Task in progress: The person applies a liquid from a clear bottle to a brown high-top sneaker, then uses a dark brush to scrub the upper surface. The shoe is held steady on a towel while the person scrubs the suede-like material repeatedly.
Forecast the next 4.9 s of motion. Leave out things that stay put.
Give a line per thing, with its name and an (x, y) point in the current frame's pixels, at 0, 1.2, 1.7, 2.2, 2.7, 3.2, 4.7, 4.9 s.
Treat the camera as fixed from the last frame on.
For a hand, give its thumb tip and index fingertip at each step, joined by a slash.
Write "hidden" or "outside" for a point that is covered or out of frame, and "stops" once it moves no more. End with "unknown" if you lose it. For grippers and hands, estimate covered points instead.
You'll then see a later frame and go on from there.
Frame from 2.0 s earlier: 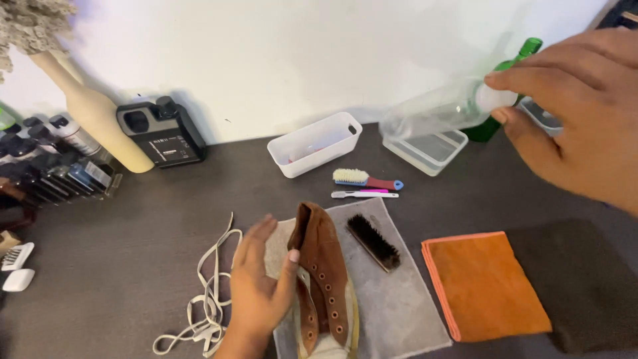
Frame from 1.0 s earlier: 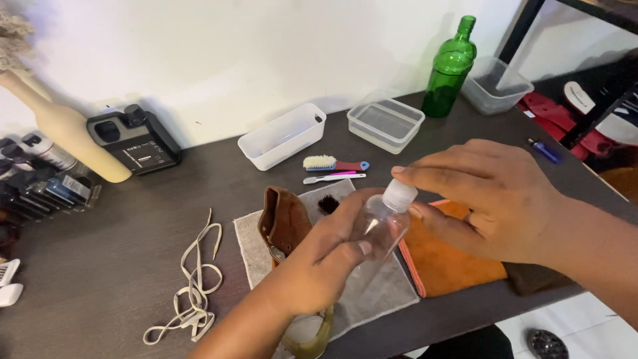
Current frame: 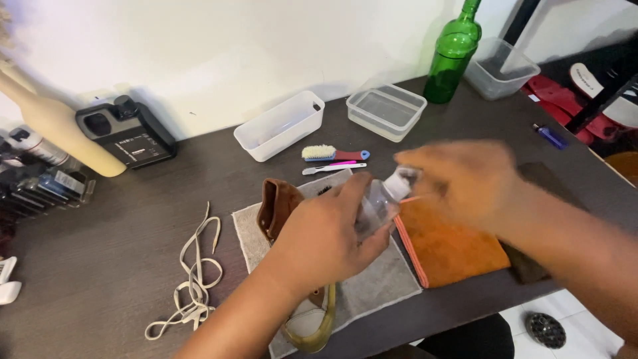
clear plastic bottle with flip cap: (377, 207) (386, 188) (376, 163) (388, 156) (383, 152) (374, 151) (366, 141) (362, 141)
brown high-top sneaker: (304, 291) (304, 291) (304, 291) (304, 291) (304, 291) (279, 243) stops
left hand: (389, 231)/(370, 177) (401, 210)/(388, 188) (385, 180)/(381, 124) (360, 196)/(345, 133) (290, 234)/(236, 198) (278, 234)/(270, 204) (277, 232)/(278, 217) (276, 231)/(273, 208)
right hand: (410, 171)/(405, 161) (424, 132)/(410, 144) (414, 146)/(400, 141) (385, 178)/(383, 134) (396, 164)/(374, 149) (384, 158)/(363, 151) (374, 149)/(351, 151) (371, 147)/(345, 150)

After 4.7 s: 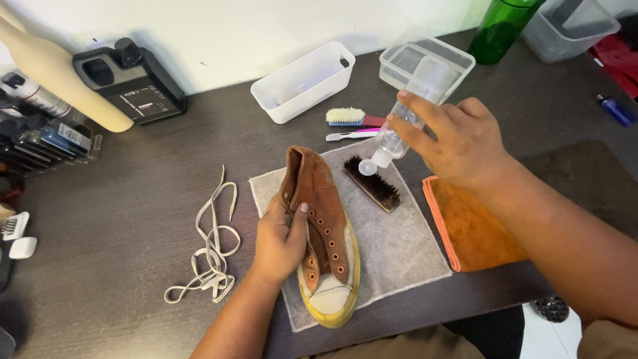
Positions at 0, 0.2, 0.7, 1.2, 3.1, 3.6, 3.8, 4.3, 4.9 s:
clear plastic bottle with flip cap: (414, 108) (410, 108) (405, 105) (400, 107) hidden (395, 126) (406, 109) (420, 127) (494, 97)
brown high-top sneaker: (323, 234) (321, 236) (318, 237) (314, 241) (291, 246) (288, 243) (299, 235) (316, 228) (321, 230)
left hand: (301, 206)/(302, 189) (301, 205)/(296, 179) (301, 207)/(300, 186) (301, 208)/(295, 180) (305, 202)/(294, 183) (301, 205)/(290, 178) (302, 205)/(292, 173) (299, 203)/(294, 175) (297, 206)/(296, 185)
right hand: (423, 118)/(394, 119) (420, 116)/(388, 118) (420, 112)/(382, 116) (407, 117)/(379, 117) unknown

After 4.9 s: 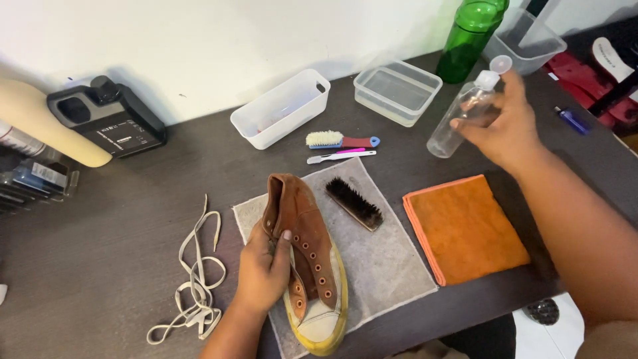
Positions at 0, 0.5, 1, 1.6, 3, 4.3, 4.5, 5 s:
clear plastic bottle with flip cap: (463, 118) (472, 93) (470, 87) (462, 90) stops
brown high-top sneaker: (308, 259) (310, 256) (307, 259) (307, 257) (299, 272) (304, 262) stops
clear rectangular water tub: (397, 92) (397, 92) (397, 92) (397, 92) (397, 92) (394, 93) (397, 93) (400, 106)
small black bottle: hidden hidden hidden hidden (523, 153) (285, 150) stops
right hand: (455, 125)/(496, 69) (465, 105)/(498, 47) (461, 97)/(478, 63) (634, 95)/outside (506, 153)/(513, 122) (406, 117)/(410, 102) (416, 119)/(417, 112) (413, 139)/(416, 135)

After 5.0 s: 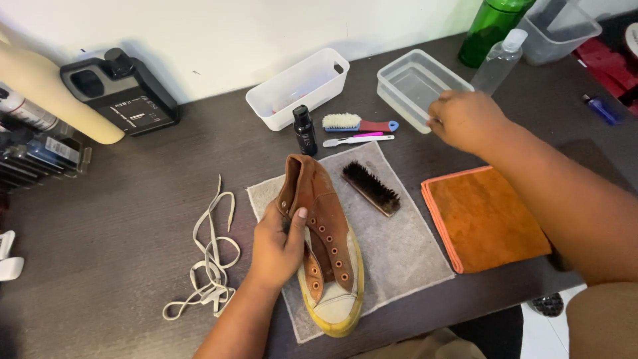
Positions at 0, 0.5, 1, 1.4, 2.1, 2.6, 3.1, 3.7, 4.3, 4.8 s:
brown high-top sneaker: (322, 243) (322, 242) (323, 242) (322, 241) (320, 241) (331, 231) (337, 231) (335, 235) (336, 233) (341, 226)
dark-bristled wooden shoe brush: (371, 188) (371, 188) (371, 188) (371, 188) (452, 122) (458, 125) (442, 130) (445, 119) (477, 114) (477, 111)
clear rectangular water tub: (423, 89) (439, 120) (445, 130) stops
left hand: (300, 209)/(291, 192) (300, 208)/(290, 186) (298, 206)/(287, 184) (299, 203)/(286, 179) (293, 207)/(287, 179) (310, 185)/(316, 148) (328, 188)/(330, 165) (323, 194)/(330, 167) (323, 192)/(330, 166) (326, 188)/(331, 163)
right hand: (435, 123)/(437, 120) (447, 162)/(451, 158) (440, 171)/(447, 169) (387, 211)/(401, 180) (462, 111)/(460, 101) (441, 106)/(451, 94) (436, 132)/(441, 111) (445, 122)/(448, 99) (483, 124)/(509, 92) (483, 127)/(507, 97)

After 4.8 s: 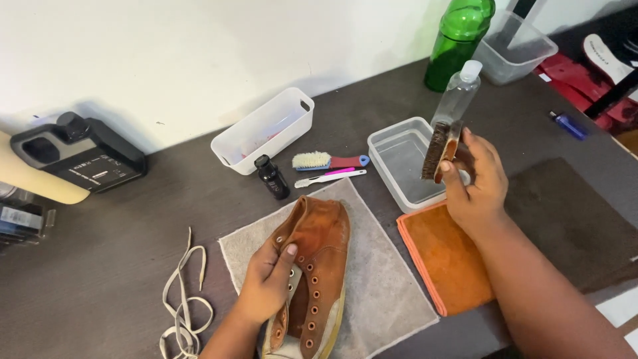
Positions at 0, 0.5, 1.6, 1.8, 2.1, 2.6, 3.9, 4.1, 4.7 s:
right hand: (448, 166)/(468, 136) (451, 166)/(471, 136) (452, 169)/(472, 136) (452, 169)/(472, 135) (452, 169)/(473, 135) (453, 169)/(476, 135) stops

